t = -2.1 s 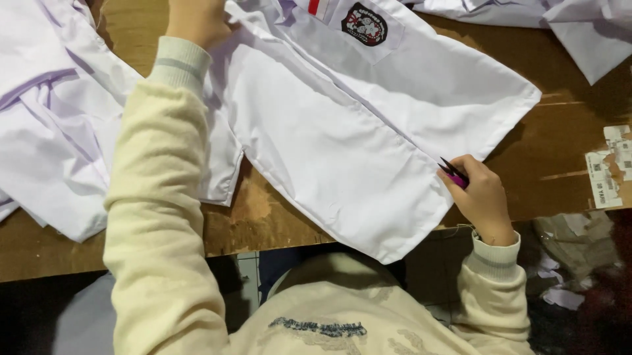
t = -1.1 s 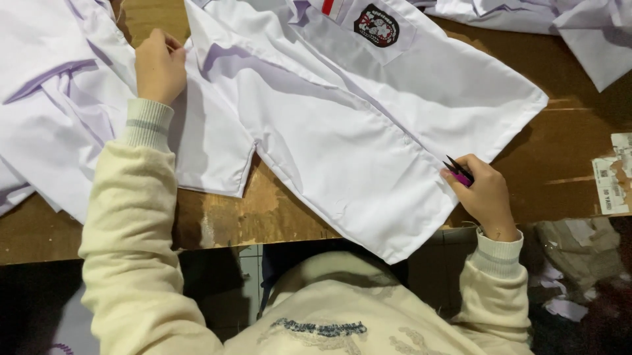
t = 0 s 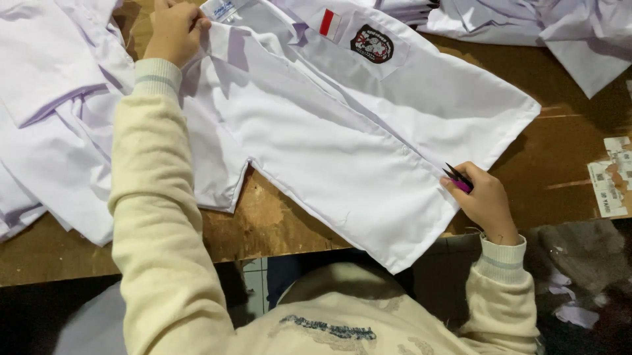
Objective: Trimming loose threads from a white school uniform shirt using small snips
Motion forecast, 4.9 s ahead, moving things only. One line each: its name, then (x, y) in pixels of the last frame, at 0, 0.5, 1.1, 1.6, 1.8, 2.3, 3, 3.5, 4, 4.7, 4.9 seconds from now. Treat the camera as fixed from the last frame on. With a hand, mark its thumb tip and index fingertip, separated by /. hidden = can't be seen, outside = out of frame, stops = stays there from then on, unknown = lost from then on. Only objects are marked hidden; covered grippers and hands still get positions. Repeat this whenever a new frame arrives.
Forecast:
pink and black thread snips: (459, 179) (459, 179) (457, 181) (459, 182) (458, 180) (459, 179) (445, 256) (450, 260) (440, 258) stops
left hand: (205, 20)/(206, 28) (221, 25)/(212, 20) (240, 18)/(226, 27) (239, 23)/(231, 25) (216, 7)/(207, 3) (185, 74)/(176, 68) (289, 194)/(289, 176) (342, 217)/(334, 215) (329, 222)/(323, 210) (324, 219)/(324, 204) (312, 211)/(310, 198)
right hand: (444, 181)/(453, 184) (444, 181)/(454, 184) (442, 182)/(452, 183) (440, 184)/(452, 188) (441, 183)/(453, 187) (440, 183)/(455, 186) (428, 244)/(443, 254) (425, 248)/(442, 258) (408, 252)/(430, 256) stops

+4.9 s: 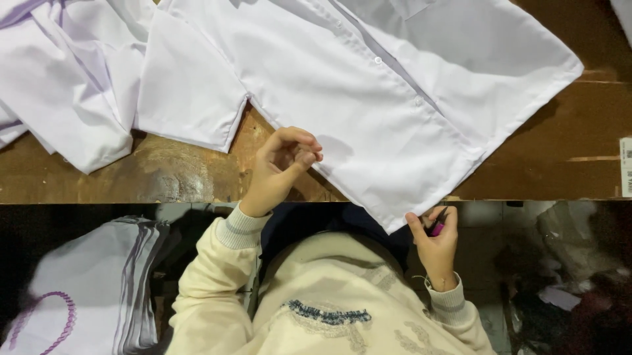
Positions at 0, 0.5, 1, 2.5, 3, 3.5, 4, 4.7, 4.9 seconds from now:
pink and black thread snips: (437, 223) (464, 226) (431, 211) (351, 189) (568, 116) (562, 105) hidden hidden hidden
left hand: (312, 154)/(311, 139) (313, 176)/(319, 167) (327, 176)/(329, 175) (321, 172)/(311, 172) (291, 160)/(287, 156) (220, 56)/(210, 16) outside outside outside
right hand: (409, 214)/(430, 218) (441, 210)/(458, 219) (403, 205)/(423, 204) (342, 213)/(354, 181) (543, 112)/(569, 113) (561, 104)/(578, 100) (528, 69)/(560, 43) (529, 68)/(549, 68) (533, 68)/(557, 56)

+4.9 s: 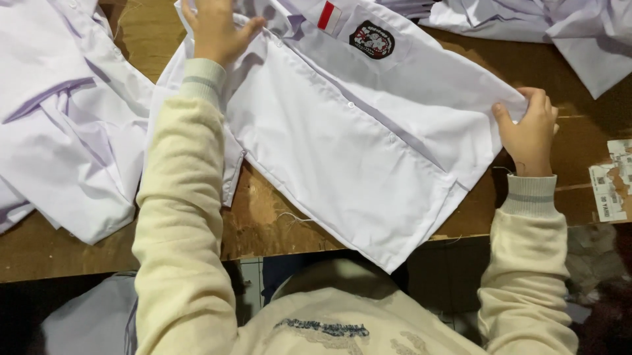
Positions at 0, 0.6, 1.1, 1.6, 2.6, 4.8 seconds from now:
white school uniform shirt with badge: (350, 116) (349, 107) (347, 89) (338, 93) stops
pink and black thread snips: hidden hidden hidden (528, 150) (399, 129) (320, 117)
left hand: (263, 19)/outside (234, 32)/(231, 18) (243, 38)/outside (275, 140)/(263, 139) (262, 129)/(255, 130) (189, 74)/(179, 40)
right hand: (499, 106)/(519, 95) (508, 83)/(516, 87) (505, 71)/(539, 40) (516, 156)/(535, 139) (382, 145)/(388, 129) (310, 132)/(305, 124)

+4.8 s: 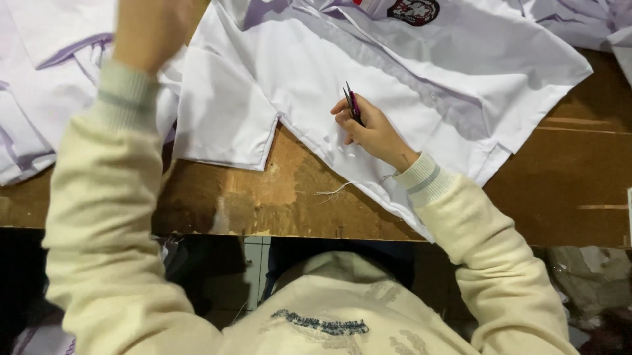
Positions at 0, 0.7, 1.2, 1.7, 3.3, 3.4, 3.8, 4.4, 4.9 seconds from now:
left hand: (227, 46)/(221, 9) (217, 146)/(219, 127) (255, 151)/(246, 149) (234, 140)/(233, 145) unknown
right hand: (341, 120)/(336, 112) (337, 119)/(335, 112) (336, 119)/(334, 112) (336, 120)/(335, 112) (340, 120)/(337, 110) (339, 120)/(336, 112) (339, 118)/(336, 113) (339, 120)/(336, 112) (343, 116)/(342, 100)

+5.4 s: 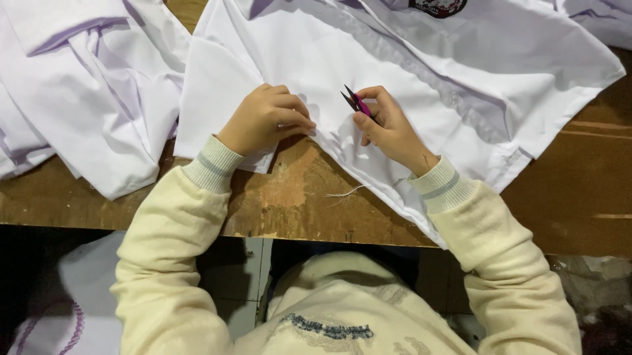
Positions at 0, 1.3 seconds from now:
pink and black thread snips: (358, 104) (345, 127)
left hand: (312, 130)/(307, 126) (306, 113)/(304, 114)
right hand: (356, 116)/(355, 98) (343, 135)/(341, 121)

